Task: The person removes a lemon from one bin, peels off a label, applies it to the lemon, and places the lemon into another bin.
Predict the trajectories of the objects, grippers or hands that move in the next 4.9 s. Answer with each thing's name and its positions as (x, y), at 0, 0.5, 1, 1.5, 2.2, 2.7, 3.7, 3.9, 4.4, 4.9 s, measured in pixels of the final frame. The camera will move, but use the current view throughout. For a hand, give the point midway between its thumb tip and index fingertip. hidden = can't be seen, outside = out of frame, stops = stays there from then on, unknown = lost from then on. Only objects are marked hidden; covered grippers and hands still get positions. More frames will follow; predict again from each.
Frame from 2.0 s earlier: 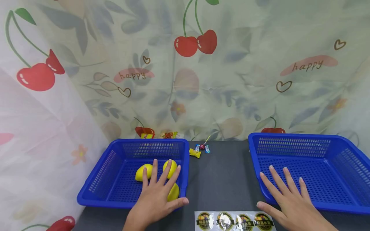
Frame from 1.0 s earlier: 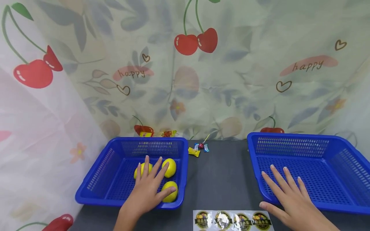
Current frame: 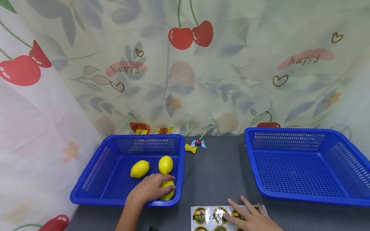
yellow lemon: (167, 190) (167, 190) (167, 188) (166, 180) (179, 171) (208, 168) (220, 180) (221, 182) (220, 178) (238, 178)
left hand: (176, 182) (176, 181) (175, 184) (172, 174) (183, 162) (209, 163) (217, 174) stops

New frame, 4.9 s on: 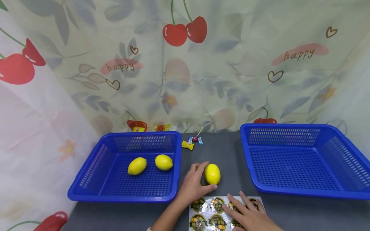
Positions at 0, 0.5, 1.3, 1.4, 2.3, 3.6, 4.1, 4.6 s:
yellow lemon: (213, 174) (213, 174) (213, 174) (213, 174) (213, 174) (220, 170) (214, 169) (211, 169)
round black and gold sticker: (198, 205) (198, 205) (198, 205) (198, 205) (199, 206) (206, 177) (210, 173) (210, 167)
left hand: (211, 171) (206, 190) (202, 202) (202, 202) (200, 204) (209, 173) (209, 166) (211, 160)

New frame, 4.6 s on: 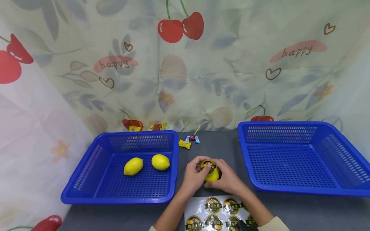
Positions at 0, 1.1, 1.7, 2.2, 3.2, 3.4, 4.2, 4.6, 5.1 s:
round black and gold sticker: (208, 167) (206, 168) (205, 168) (205, 168) (210, 169) (211, 169) (215, 169) stops
left hand: (209, 159) (207, 161) (207, 161) (207, 162) (205, 161) (204, 161) (206, 165) (209, 168) (208, 168)

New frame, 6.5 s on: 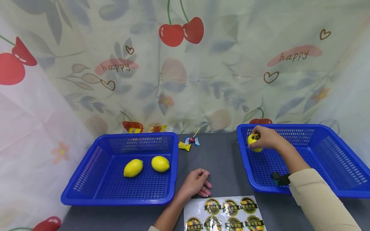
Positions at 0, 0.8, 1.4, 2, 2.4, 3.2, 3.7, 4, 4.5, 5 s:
yellow lemon: (161, 164) (161, 164) (161, 164) (161, 164) (161, 164) (159, 171) (161, 179) (160, 181) (161, 164) (186, 169)
left hand: (209, 172) (209, 173) (210, 173) (214, 173) (170, 155) (164, 168) (167, 178) (166, 180) (167, 162) unknown
right hand: (248, 140) (245, 144) (242, 142) (232, 211) (232, 212) (234, 215) stops

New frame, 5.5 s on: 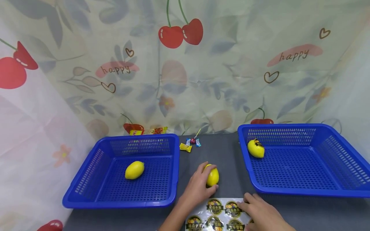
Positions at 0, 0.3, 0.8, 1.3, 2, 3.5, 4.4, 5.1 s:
round black and gold sticker: (214, 207) (214, 207) (214, 207) (214, 207) (216, 207) (204, 167) (206, 168) (209, 169)
left hand: (215, 173) (215, 172) (214, 172) (214, 201) (215, 201) (207, 159) (208, 160) (206, 164)
right hand: (238, 216) (238, 217) (238, 217) (239, 217) (239, 217) (215, 160) stops

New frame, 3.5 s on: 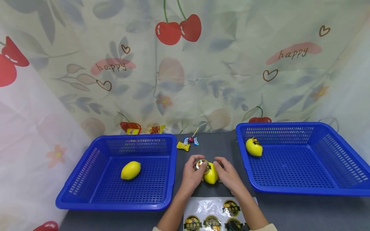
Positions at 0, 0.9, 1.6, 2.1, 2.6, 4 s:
round black and gold sticker: (202, 166) (204, 167) (208, 169) (211, 168) (212, 168) (216, 167)
left hand: (205, 158) (206, 159) (204, 164) (206, 166) (209, 166) (204, 165)

